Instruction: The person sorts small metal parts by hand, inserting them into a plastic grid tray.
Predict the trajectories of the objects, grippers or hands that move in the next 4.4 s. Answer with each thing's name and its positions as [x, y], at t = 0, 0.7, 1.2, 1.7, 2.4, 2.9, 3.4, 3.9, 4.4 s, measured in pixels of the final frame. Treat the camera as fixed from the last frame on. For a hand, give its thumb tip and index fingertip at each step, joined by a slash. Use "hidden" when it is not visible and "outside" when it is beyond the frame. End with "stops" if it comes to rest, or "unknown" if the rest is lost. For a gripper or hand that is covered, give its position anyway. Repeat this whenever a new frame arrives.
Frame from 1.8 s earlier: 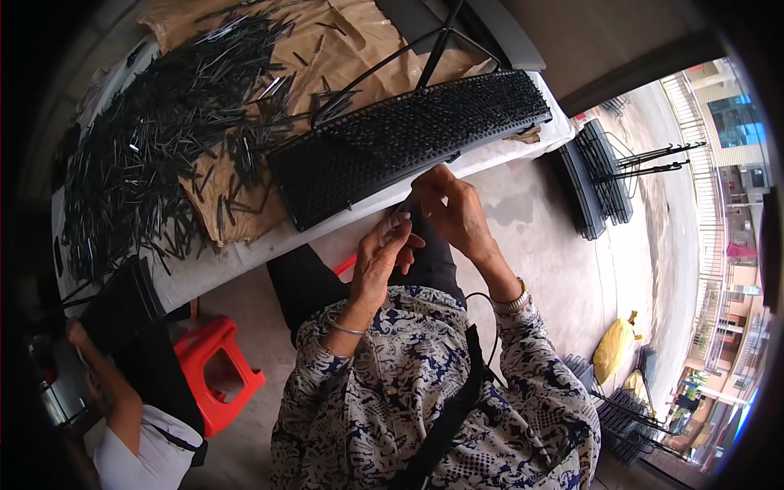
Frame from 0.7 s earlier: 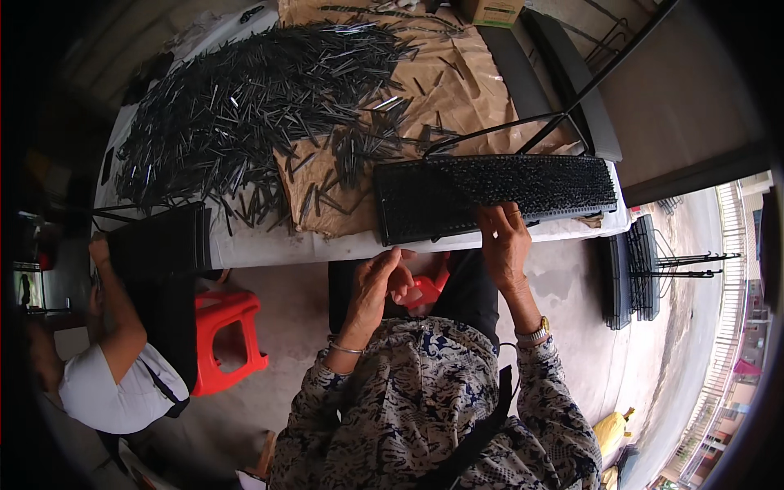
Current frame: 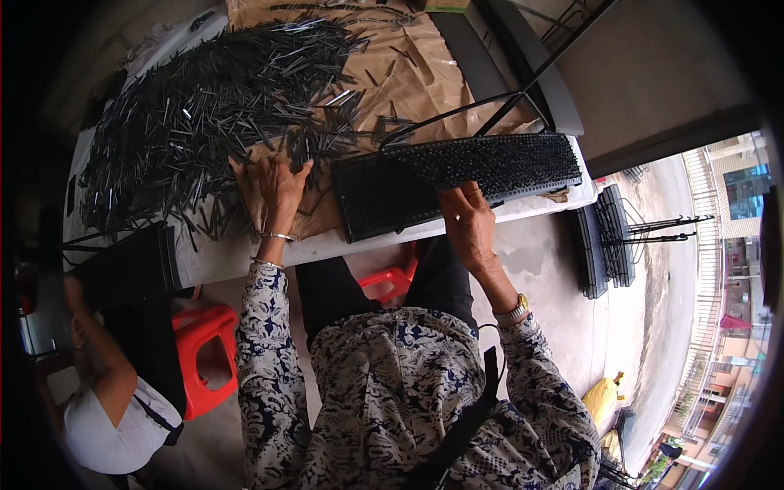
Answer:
bundle of thin dark metal strips: hidden [321, 139] [318, 144] [317, 159] [295, 158] [289, 161] [294, 156] [293, 151] [282, 131]
left hand: [308, 163]/[282, 162] [317, 164]/[296, 156] [321, 165]/[298, 157] [310, 159]/[308, 163] [292, 167]/[286, 161] [290, 171]/[289, 168] [288, 168]/[291, 166] [289, 147]/[291, 153] [298, 118]/[309, 139]
right hand: [445, 198]/[446, 194] [362, 139]/[338, 102] [356, 145]/[347, 123] [314, 146]/[319, 148] [275, 141]/[272, 104] [285, 133]/[275, 115] [316, 112]/[319, 102] [299, 130]/[304, 122] [303, 127]/[309, 128]

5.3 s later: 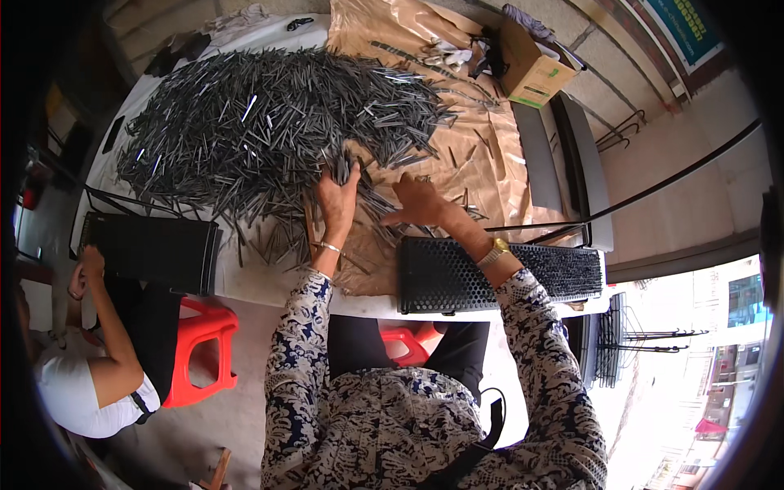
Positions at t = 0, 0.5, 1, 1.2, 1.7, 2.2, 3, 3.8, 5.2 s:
bundle of thin dark metal strips: [339, 168] [332, 173] [346, 205] [353, 206] [349, 185] [347, 193] [364, 208] [369, 225] [343, 268]
left hand: [356, 164]/[345, 167] [349, 171]/[345, 181] [357, 185]/[358, 196] [365, 190]/[366, 199] [370, 180]/[379, 185] [349, 185]/[357, 185] [379, 215]/[369, 206] [392, 223]/[374, 201] [355, 257]/[354, 258]
right hand: [385, 219]/[400, 192] [388, 211]/[391, 203] [401, 188]/[430, 192] [388, 194]/[403, 185] [377, 188]/[385, 184] [366, 195]/[363, 180] [356, 204]/[365, 200] [372, 198]/[366, 196] [382, 229]/[384, 209]

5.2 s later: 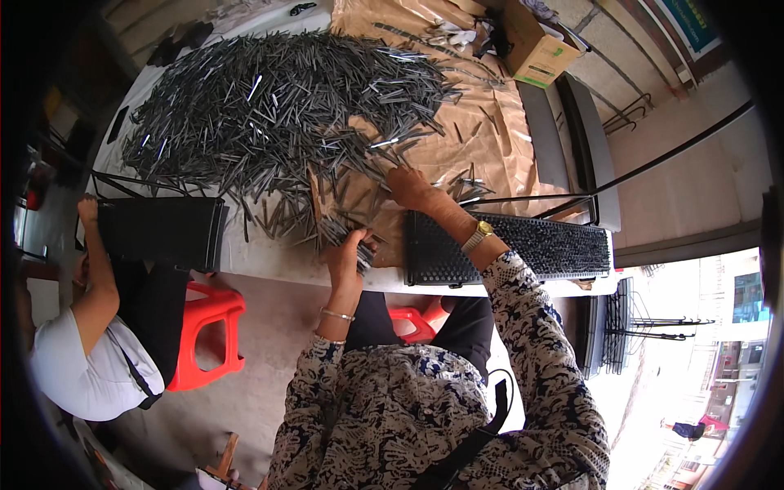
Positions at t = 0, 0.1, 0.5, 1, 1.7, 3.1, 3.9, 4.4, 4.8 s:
bundle of thin dark metal strips: [349, 241] [354, 224] [356, 211] [359, 195] [379, 200] [388, 212] [425, 273] [418, 277] [418, 280]
left hand: [362, 230]/[360, 231] [370, 212]/[368, 213] [369, 194]/[372, 194] [361, 170]/[360, 164] [394, 203]/[375, 185] [406, 211]/[408, 207] [442, 277]/[443, 276] [433, 277]/[436, 279] [434, 281]/[438, 280]
right hand: [389, 204]/[391, 184] [391, 196]/[392, 181] [386, 181]/[394, 172] [368, 180]/[373, 175] [385, 166]/[371, 178] [426, 193]/[406, 195] [441, 247]/[442, 245] [468, 211]/[470, 208] [432, 209]/[435, 203]

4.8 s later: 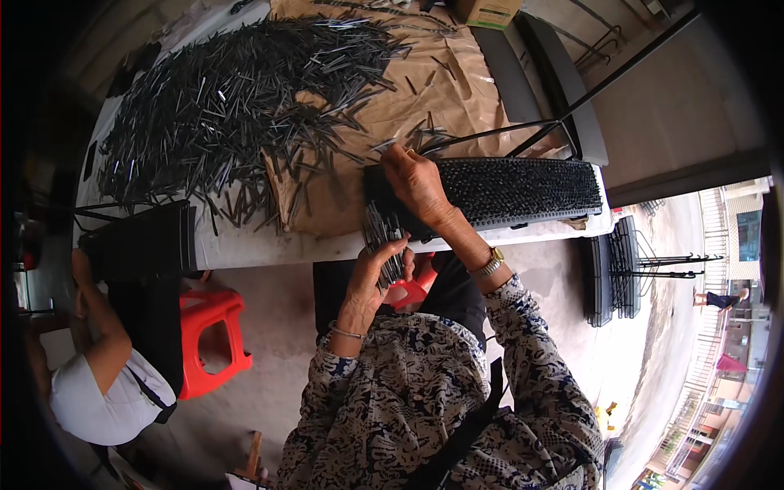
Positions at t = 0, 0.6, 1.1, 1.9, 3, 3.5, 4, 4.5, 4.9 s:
bundle of thin dark metal strips: [385, 241] [385, 239] [383, 238] [390, 244] [392, 242] [392, 241] [398, 241] stops
left hand: [399, 239]/[407, 238] [400, 241]/[408, 239] [403, 238]/[405, 236] [413, 248]/[414, 247] [417, 251]/[419, 251] [416, 248]/[418, 248] [423, 249]/[421, 249] [431, 254]/[428, 255] [428, 251]/[428, 254]
right hand: [387, 164]/[389, 158] [399, 216]/[398, 213] [400, 203]/[398, 204] [403, 154]/[400, 152] [403, 170]/[400, 158] [413, 183]/[411, 180] [400, 165]/[401, 160] [414, 212]/[417, 213] [417, 157]/[424, 150]

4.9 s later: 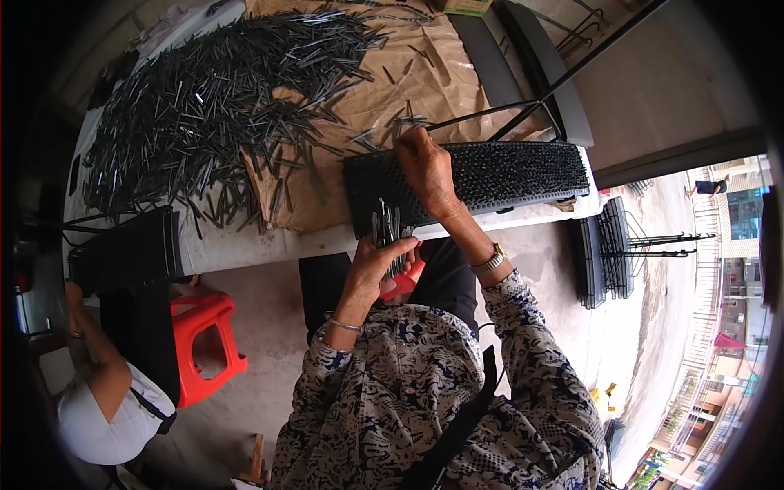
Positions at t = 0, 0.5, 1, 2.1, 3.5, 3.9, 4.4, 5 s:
bundle of thin dark metal strips: [388, 233] [388, 233] [397, 236] [372, 239] [392, 236] [392, 236] [397, 240] [390, 235]
left hand: [413, 241]/[413, 243] [413, 241]/[414, 245] [418, 249]/[414, 249] [387, 237]/[386, 235] [418, 244]/[414, 244] [417, 243]/[413, 238] [420, 247]/[416, 251] [414, 241]/[412, 241]
right hand: [397, 146]/[405, 138] [389, 159]/[392, 154] [396, 207]/[395, 204] [375, 167]/[378, 163] [400, 151]/[395, 142] [405, 154]/[400, 144] [404, 207]/[401, 203] [393, 160]/[396, 152]

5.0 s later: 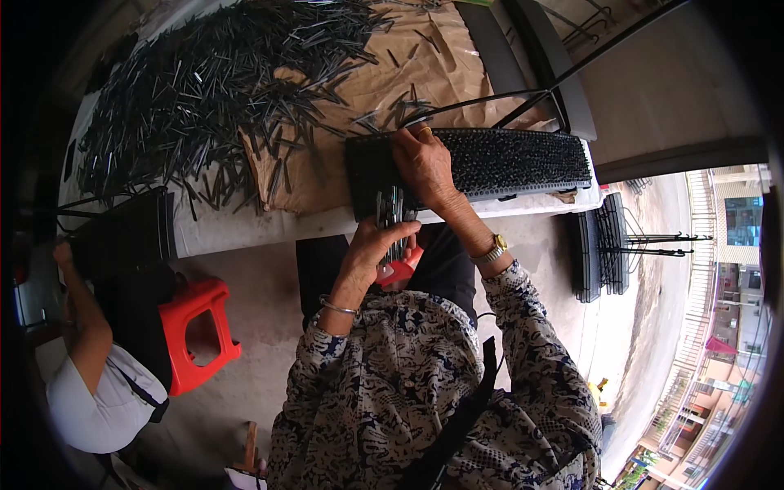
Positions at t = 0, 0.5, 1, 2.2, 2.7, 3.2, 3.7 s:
right hand: [396, 143]/[399, 135] [407, 191]/[405, 188] [410, 183]/[407, 184] [394, 143]/[397, 137] [414, 177]/[415, 176] [415, 127]/[422, 123] [411, 132]/[413, 128]

